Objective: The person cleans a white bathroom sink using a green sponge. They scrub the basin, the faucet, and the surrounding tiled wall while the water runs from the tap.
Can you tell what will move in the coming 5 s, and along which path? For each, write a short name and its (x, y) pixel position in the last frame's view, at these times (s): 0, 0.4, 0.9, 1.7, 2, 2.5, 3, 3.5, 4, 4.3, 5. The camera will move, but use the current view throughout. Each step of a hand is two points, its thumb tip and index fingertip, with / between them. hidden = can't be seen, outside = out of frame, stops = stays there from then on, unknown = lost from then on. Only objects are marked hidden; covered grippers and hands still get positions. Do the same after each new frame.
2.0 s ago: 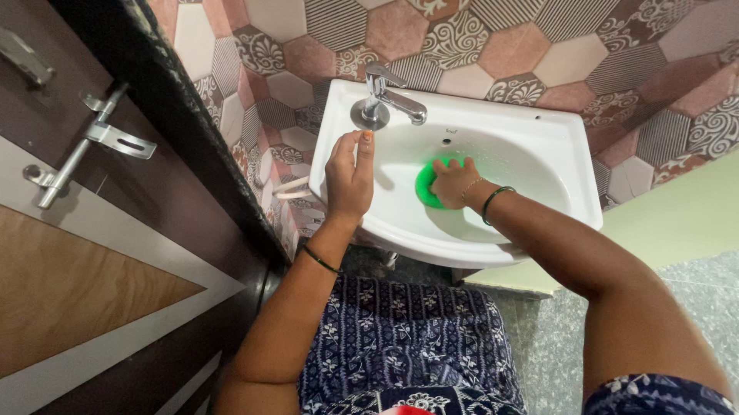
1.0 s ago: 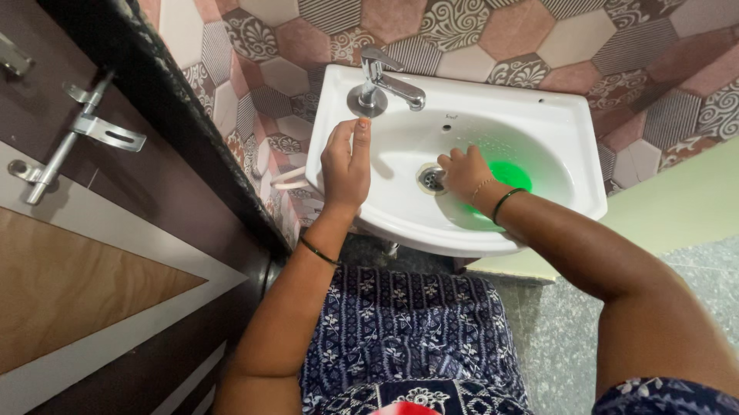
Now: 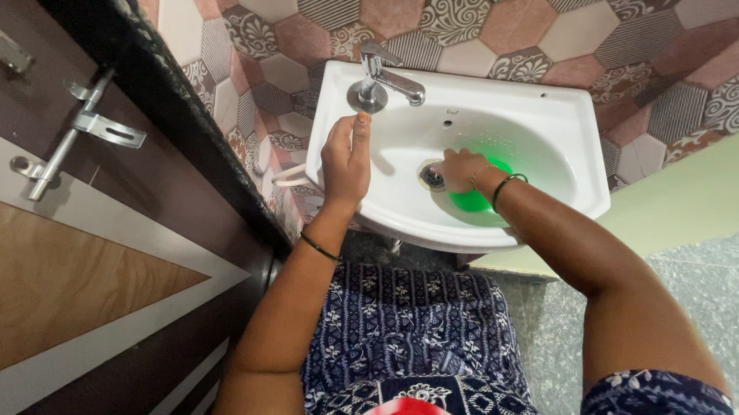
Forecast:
round green sponge: (479, 184) (485, 186) (479, 183) (480, 184) (478, 184) (482, 181) (476, 191) (431, 163) (439, 159) (434, 170) (501, 129)
right hand: (450, 183)/(434, 174) (451, 183)/(438, 183) (447, 176)/(444, 168) (445, 182)/(441, 179) (447, 184)/(428, 179) (455, 178)/(431, 175) (468, 215)/(453, 197) (430, 189)/(418, 168) (407, 184)/(395, 162) (419, 188)/(395, 172) (455, 134)/(457, 120)

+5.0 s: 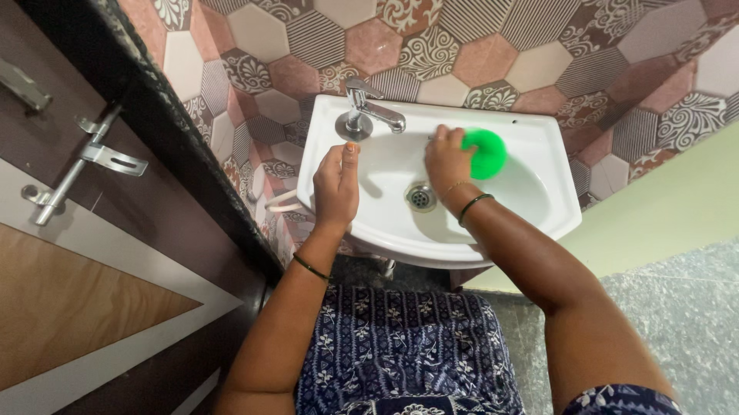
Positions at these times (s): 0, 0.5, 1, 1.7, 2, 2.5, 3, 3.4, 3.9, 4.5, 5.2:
round green sponge: (479, 153) (429, 149) (438, 230) (406, 188) (375, 211) (449, 233) (440, 237) (431, 236) (489, 237) (421, 235) (462, 244)
right hand: (437, 159)/(438, 146) (423, 181)/(423, 180) (408, 239)/(415, 226) (388, 189)/(391, 182) (359, 215)/(350, 196) (454, 251)/(425, 245) (448, 255)/(419, 252) (438, 268)/(415, 260) (466, 272)/(453, 278) (399, 259)/(384, 251) (424, 266)/(434, 254)

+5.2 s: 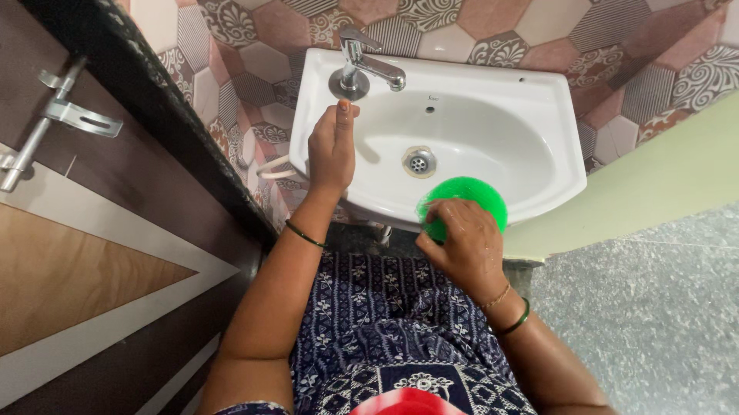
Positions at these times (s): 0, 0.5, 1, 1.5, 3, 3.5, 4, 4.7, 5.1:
round green sponge: (464, 207) (464, 207) (417, 197) (361, 181) (354, 131) (450, 98) (384, 59) (575, 89) (554, 186)
left hand: (343, 105)/(357, 112) (342, 106)/(357, 112) (341, 104)/(358, 113) (264, 96)/(309, 79) (354, 117)/(343, 105) (356, 117)/(349, 108) (358, 114)/(350, 107) stops
right hand: (423, 231)/(434, 219) (423, 232)/(435, 219) (385, 225)/(382, 205) (351, 188)/(330, 170) (355, 172)/(339, 162) (458, 136)/(432, 121) (376, 90)/(359, 68) (561, 115)/(540, 98) (556, 200)/(526, 200)

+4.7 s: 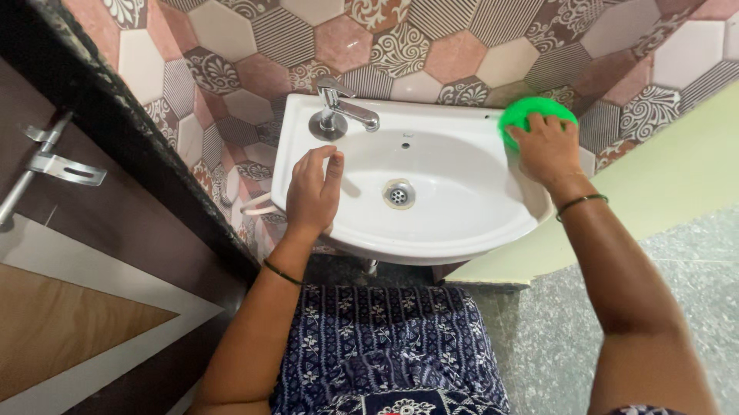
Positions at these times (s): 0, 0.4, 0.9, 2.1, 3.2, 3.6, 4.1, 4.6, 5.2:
round green sponge: (537, 123) (527, 213) (363, 219) (441, 146) (342, 205) (464, 233) (348, 227) (482, 232) (398, 233)
left hand: (340, 157)/(334, 151) (337, 155)/(336, 149) (322, 153)/(329, 147) (325, 156)/(329, 146) (316, 158)/(323, 143) (309, 156)/(322, 142) (307, 152)/(325, 142) (314, 158)/(329, 143) (311, 160)/(328, 145)
right hand: (527, 146)/(506, 132) (530, 226)/(503, 227) (366, 227)/(348, 213) (452, 177)/(450, 172) (340, 214)/(320, 178) (482, 250)/(438, 240) (365, 259)/(335, 225) (473, 267)/(462, 236) (400, 268)/(386, 229)

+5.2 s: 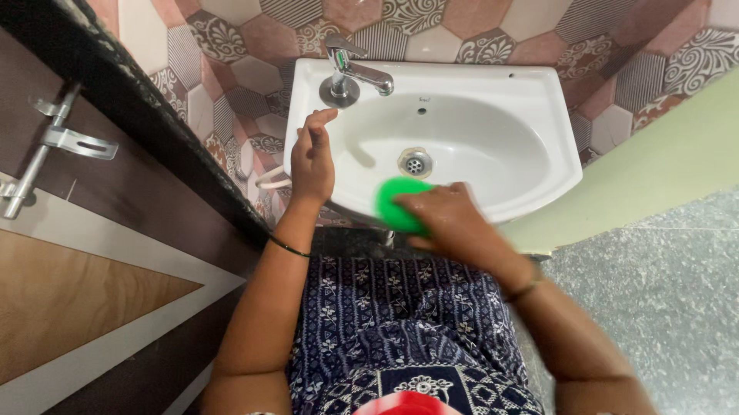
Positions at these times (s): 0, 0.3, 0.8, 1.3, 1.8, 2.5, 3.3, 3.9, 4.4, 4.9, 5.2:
round green sponge: (408, 205) (507, 198) (294, 121) (297, 94) (459, 204) (368, 66) (387, 74) (340, 126) (342, 134) (338, 128) (359, 125)
left hand: (316, 128)/(335, 113) (319, 128)/(336, 112) (217, 168)/(203, 128) (196, 174)/(187, 122) (290, 122)/(291, 91) (325, 125)/(305, 94) (304, 133)/(296, 95) (299, 134)/(296, 95) stops
right hand: (409, 241)/(395, 201) (498, 234)/(489, 195) (291, 157)/(283, 117) (297, 127)/(280, 95) (472, 218)/(450, 200) (360, 99)/(343, 81) (366, 107)/(350, 86) (337, 144)/(317, 92) (344, 150)/(310, 97) (347, 145)/(310, 94) (373, 139)/(328, 102)

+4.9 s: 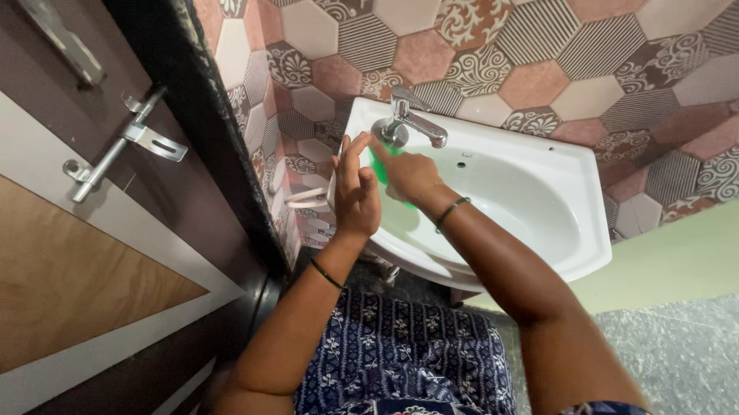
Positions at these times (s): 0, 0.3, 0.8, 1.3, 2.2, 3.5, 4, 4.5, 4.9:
round green sponge: (390, 169) (411, 171) (436, 167) (419, 161) (437, 165) (553, 178) (412, 242) (472, 181) (426, 172)
left hand: (365, 174)/(368, 136) (366, 172)/(367, 137) (367, 173)/(367, 136) (367, 175)/(367, 140) (364, 172)/(366, 140) (385, 173)/(379, 144) (389, 173)/(378, 143) (386, 180)/(375, 141) (382, 180)/(372, 145)
right hand: (396, 187)/(372, 133) (421, 186)/(387, 145) (438, 191)/(427, 166) (428, 171)/(416, 146) (433, 174)/(398, 165) (552, 198)/(547, 167) (426, 257)/(417, 232) (468, 198)/(449, 186) (435, 188)/(405, 183)

